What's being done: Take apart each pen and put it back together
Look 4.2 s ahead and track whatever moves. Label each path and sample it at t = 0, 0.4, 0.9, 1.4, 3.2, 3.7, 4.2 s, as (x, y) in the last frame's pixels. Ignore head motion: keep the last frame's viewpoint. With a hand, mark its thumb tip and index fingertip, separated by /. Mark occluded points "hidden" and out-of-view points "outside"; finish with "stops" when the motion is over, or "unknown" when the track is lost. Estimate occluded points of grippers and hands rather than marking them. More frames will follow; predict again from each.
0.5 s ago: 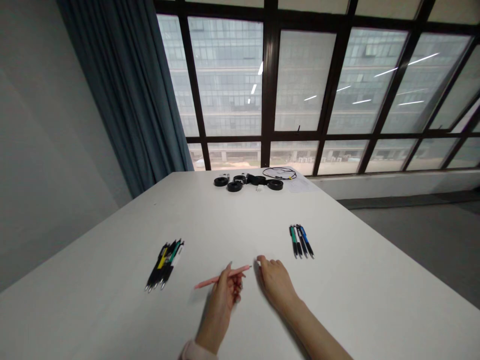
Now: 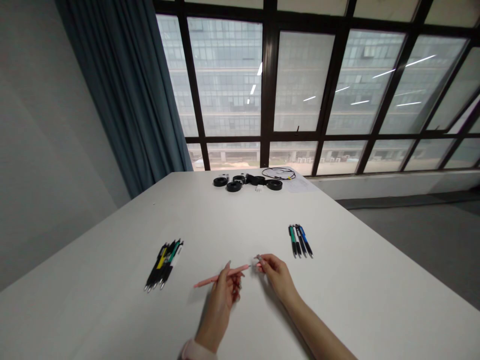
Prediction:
small pink pen tip: (257, 262) (254, 260) (258, 257) (255, 254) (257, 272) stops
right hand: (259, 259)/(257, 260) (258, 263)/(254, 257) (262, 256)/(258, 260) (261, 256)/(256, 255) (256, 259)/(259, 283) (255, 261)/(258, 280) (258, 259)/(259, 279)

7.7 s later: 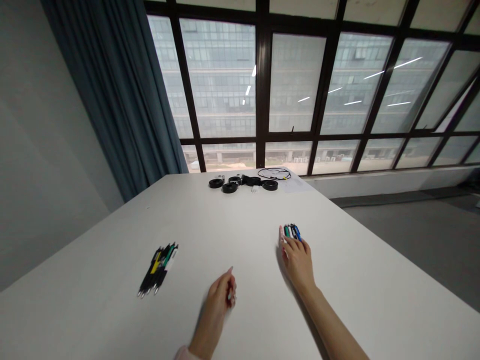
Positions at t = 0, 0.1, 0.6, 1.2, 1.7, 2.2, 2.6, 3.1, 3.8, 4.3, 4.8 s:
white pen with black grip: (167, 268) (167, 268) (167, 268) (167, 268) (167, 268) (167, 269) (172, 269) (176, 264) (233, 265) (245, 268) (245, 269)
left hand: (234, 266)/(232, 286) (234, 266)/(232, 286) (233, 266)/(232, 286) (237, 270)/(236, 292) (209, 273)/(207, 281) (162, 278)/(155, 278) (166, 275)/(158, 275) (171, 274)/(164, 279) (227, 273)/(225, 279) (235, 275)/(235, 283) (224, 281)/(228, 292)
right hand: (288, 249)/(279, 244) (287, 250)/(277, 245) (288, 252)/(279, 250) (250, 280)/(249, 287) (250, 285)/(249, 292) (252, 281)/(252, 289) stops

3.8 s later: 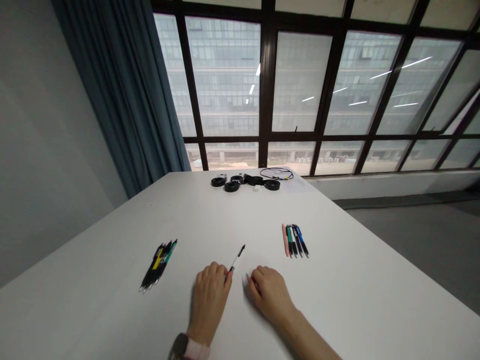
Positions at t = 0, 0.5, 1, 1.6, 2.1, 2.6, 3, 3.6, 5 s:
white pen with black grip: (235, 263) (246, 267) (246, 267) (247, 265) (245, 265) (233, 265) (231, 265) (234, 265) (226, 263)
small silver pen tip: hidden (242, 293) (240, 292) hidden hidden hidden hidden hidden (249, 277)
left hand: (228, 270)/(226, 277) (236, 273)/(236, 281) (225, 279)/(229, 290) (233, 284)/(235, 296) (233, 284)/(235, 297) (238, 265)/(242, 276) (235, 264)/(242, 270) unknown
right hand: (253, 278)/(253, 286) (253, 277)/(253, 284) (252, 278)/(253, 287) (242, 279)/(248, 285) (248, 276)/(248, 284) (243, 268)/(245, 297) (243, 269)/(246, 297) (238, 282)/(249, 290) (242, 272)/(243, 265)

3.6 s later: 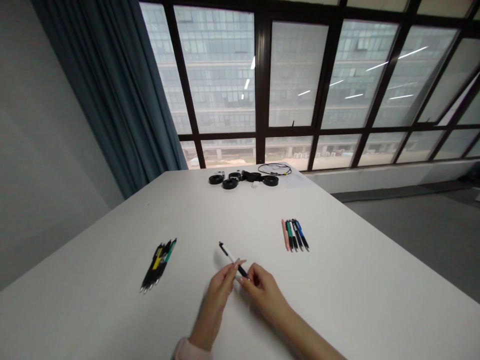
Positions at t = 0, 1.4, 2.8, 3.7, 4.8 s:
white pen with black grip: (234, 261) (227, 260) (195, 258) (237, 263) (237, 261)
right hand: (239, 278)/(250, 285) (243, 268)/(244, 261) (252, 258)/(254, 269) (258, 269)/(254, 267) (252, 275)/(248, 275)

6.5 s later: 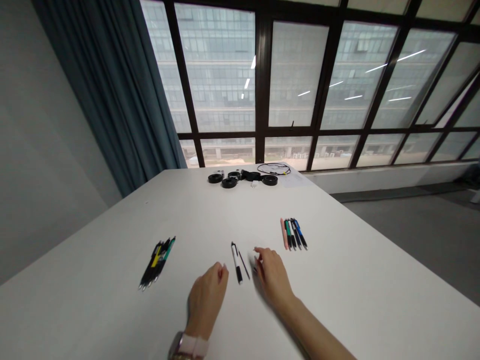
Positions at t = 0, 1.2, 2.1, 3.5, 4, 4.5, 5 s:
white pen with black grip: (236, 262) (223, 254) (198, 257) (226, 261) (224, 273) stops
thin pen ink refill: (244, 264) (241, 260) (234, 268) (250, 267) hidden hidden hidden
left hand: (223, 268)/(223, 281) (228, 254)/(225, 269) (212, 252)/(206, 265) (239, 259)/(236, 274) (230, 256)/(237, 274) unknown
right hand: (260, 261)/(253, 252) (249, 272)/(240, 267) (246, 278)/(236, 268) (251, 260)/(247, 259) (252, 256)/(249, 257) (253, 255)/(246, 264) (251, 267)/(251, 257)

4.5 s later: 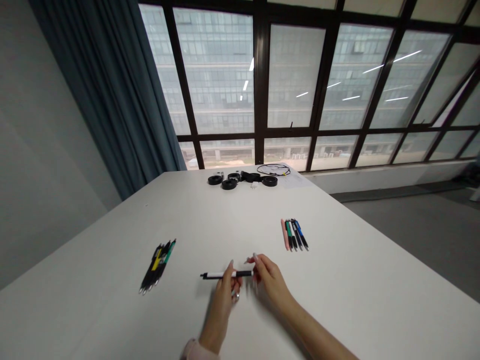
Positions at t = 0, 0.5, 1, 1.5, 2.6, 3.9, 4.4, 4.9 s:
right hand: (255, 256)/(248, 266) (253, 268)/(253, 258) (258, 257)/(257, 257) (252, 263)/(256, 263) (253, 262)/(252, 266) (251, 261)/(255, 272) (251, 258)/(258, 281) (251, 259)/(256, 279)

